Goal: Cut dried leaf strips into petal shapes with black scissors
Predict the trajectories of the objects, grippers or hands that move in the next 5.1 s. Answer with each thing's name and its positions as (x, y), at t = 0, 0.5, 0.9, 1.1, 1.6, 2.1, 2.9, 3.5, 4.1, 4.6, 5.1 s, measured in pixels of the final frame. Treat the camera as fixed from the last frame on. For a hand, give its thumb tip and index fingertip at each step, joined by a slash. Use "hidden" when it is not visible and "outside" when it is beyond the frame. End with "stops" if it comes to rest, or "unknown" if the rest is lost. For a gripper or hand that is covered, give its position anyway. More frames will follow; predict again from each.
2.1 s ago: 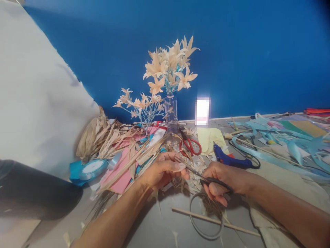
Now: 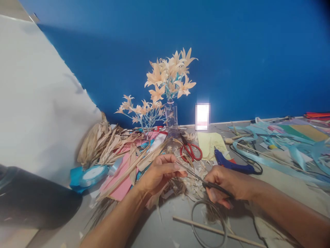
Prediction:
black scissors: (205, 183) (202, 170) (210, 159) (209, 160) (208, 159) (207, 161) (196, 179) (196, 179) (209, 162) (205, 160) (194, 176)
small dried leaf piece: (180, 167) (184, 160) (193, 166) (196, 170) (193, 166) (196, 171) (181, 161) (181, 161) (196, 172) (188, 161) (184, 157)
left hand: (182, 168)/(179, 168) (183, 162)/(179, 164) (195, 171)/(188, 172) (200, 176)/(194, 176) (198, 175)/(192, 174) (199, 176)/(195, 175) (181, 160)/(177, 164) (182, 160)/(177, 163) (195, 172)/(194, 173) (191, 168)/(187, 169) (187, 163)/(186, 164)
right hand: (206, 200)/(219, 204) (198, 187)/(208, 190) (198, 177)/(197, 166) (196, 176)/(198, 169) (199, 179)/(197, 168) (199, 181)/(199, 173) (190, 194)/(204, 203) (190, 190)/(205, 201) (195, 178)/(199, 172) (197, 171)/(199, 177) (190, 184)/(197, 199)

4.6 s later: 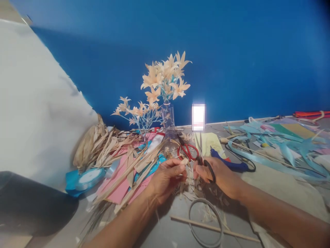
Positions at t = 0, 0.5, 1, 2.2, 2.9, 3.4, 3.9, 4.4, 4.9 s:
black scissors: (201, 159) (191, 175) (191, 175) (205, 159) (208, 159) (205, 161) (197, 176) (197, 180) (196, 169)
small dried leaf piece: (185, 161) (181, 157) (180, 157) (192, 172) (193, 169) (191, 171) (176, 158) (175, 160) (179, 161)
left hand: (187, 167)/(183, 169) (184, 162)/(183, 164) (183, 163)/(182, 165) (192, 176)/(190, 177) (194, 177)/(190, 175) (193, 171)/(187, 172) (185, 168)/(175, 150) (184, 171)/(176, 150) (186, 172)/(179, 153)
right hand: (193, 170)/(196, 176) (186, 183)/(194, 198) (186, 183)/(198, 199) (194, 172)/(197, 168) (195, 169)/(198, 165) (192, 171)/(196, 171) (198, 184)/(204, 198) (197, 189)/(210, 201) (193, 185)/(201, 186)

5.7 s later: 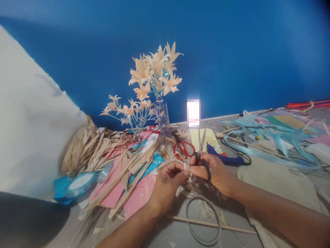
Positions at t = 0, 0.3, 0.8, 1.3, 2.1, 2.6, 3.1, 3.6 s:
black scissors: (201, 157) (190, 176) (190, 177) (190, 177) (190, 176) (201, 157) (201, 151) (216, 135)
small dried leaf piece: (186, 167) (177, 163) (176, 162) (176, 162) (177, 163) (186, 168) (184, 161) hidden
left hand: (189, 172)/(186, 175) (181, 166)/(178, 170) (180, 166)/(177, 169) (179, 167)/(176, 169) (181, 166)/(178, 169) (189, 172)/(186, 174) (186, 163)/(180, 167) (187, 129)/(185, 132)
right hand: (188, 171)/(192, 170) (192, 183)/(196, 197) (192, 186)/(201, 202) (190, 186)/(204, 201) (189, 183)/(202, 198) (188, 175)/(191, 168) (193, 166)/(195, 162) (207, 138)/(209, 139)

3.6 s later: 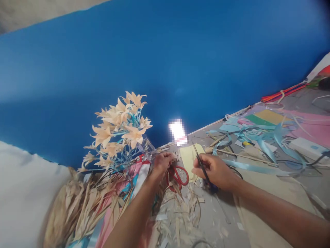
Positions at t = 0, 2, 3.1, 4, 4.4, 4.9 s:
black scissors: (201, 164) (180, 206) (184, 224) (188, 177) (186, 199) (185, 197)
left hand: (175, 155)/(174, 157) (178, 229)/(176, 208) (175, 226)/(181, 226) (190, 234)/(196, 236) (187, 235)/(184, 239) (178, 222)/(180, 223)
right hand: (193, 171)/(196, 169) (179, 228)/(185, 226) outside/(183, 245) (185, 187)/(189, 189) (184, 221)/(182, 206) (181, 217)/(184, 205)

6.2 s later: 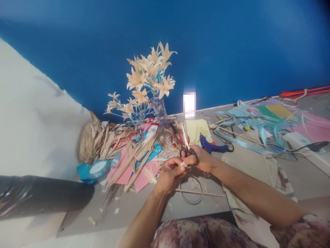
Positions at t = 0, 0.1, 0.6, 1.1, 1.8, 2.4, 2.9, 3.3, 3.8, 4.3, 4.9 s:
black scissors: (188, 149) (188, 148) (188, 148) (189, 148) (188, 149) (191, 145) (198, 138) (194, 144) (193, 140) (191, 144) (182, 150)
small dried leaf piece: (184, 165) (185, 164) (183, 161) (182, 161) (182, 165) (182, 158) (186, 148) (182, 155) (179, 152) (181, 155) (171, 146)
left hand: (185, 168)/(182, 169) (184, 167)/(182, 169) (182, 164)/(181, 167) (181, 164)/(180, 167) (180, 165)/(178, 169) (178, 161)/(176, 165) (163, 153)/(162, 154) (174, 158)/(176, 157) (177, 155)/(176, 160) (180, 158)/(178, 162) (170, 149)/(169, 154)
right hand: (184, 163)/(183, 159) (185, 160)/(186, 159) (184, 159)/(184, 159) (185, 160)/(185, 158) (182, 165)/(183, 159) (186, 157)/(186, 153) (189, 147)/(190, 143) (186, 155)/(186, 150) (187, 150)/(186, 146) (183, 153)/(186, 150) (181, 157)/(181, 161)

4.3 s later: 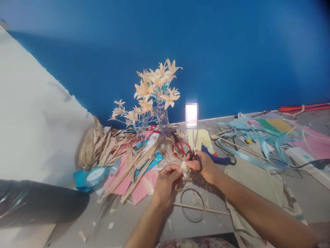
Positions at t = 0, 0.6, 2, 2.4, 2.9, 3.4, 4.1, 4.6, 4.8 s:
black scissors: (194, 154) (185, 160) (194, 156) (193, 158) (194, 159) (185, 160) (179, 172) stops
small dried leaf piece: (184, 165) (174, 155) (189, 175) (188, 174) (188, 171) (174, 155) (170, 155) stops
left hand: (182, 169)/(180, 173) (173, 158)/(172, 164) (189, 176)/(184, 178) (189, 176)/(185, 179) (189, 174)/(186, 177) (174, 161)/(171, 164) stops
right hand: (186, 163)/(188, 161) (184, 168)/(184, 172) (192, 166)/(189, 166) (189, 174)/(188, 168) (189, 173)/(189, 168) (189, 166)/(183, 175) (180, 179)/(183, 187) stops

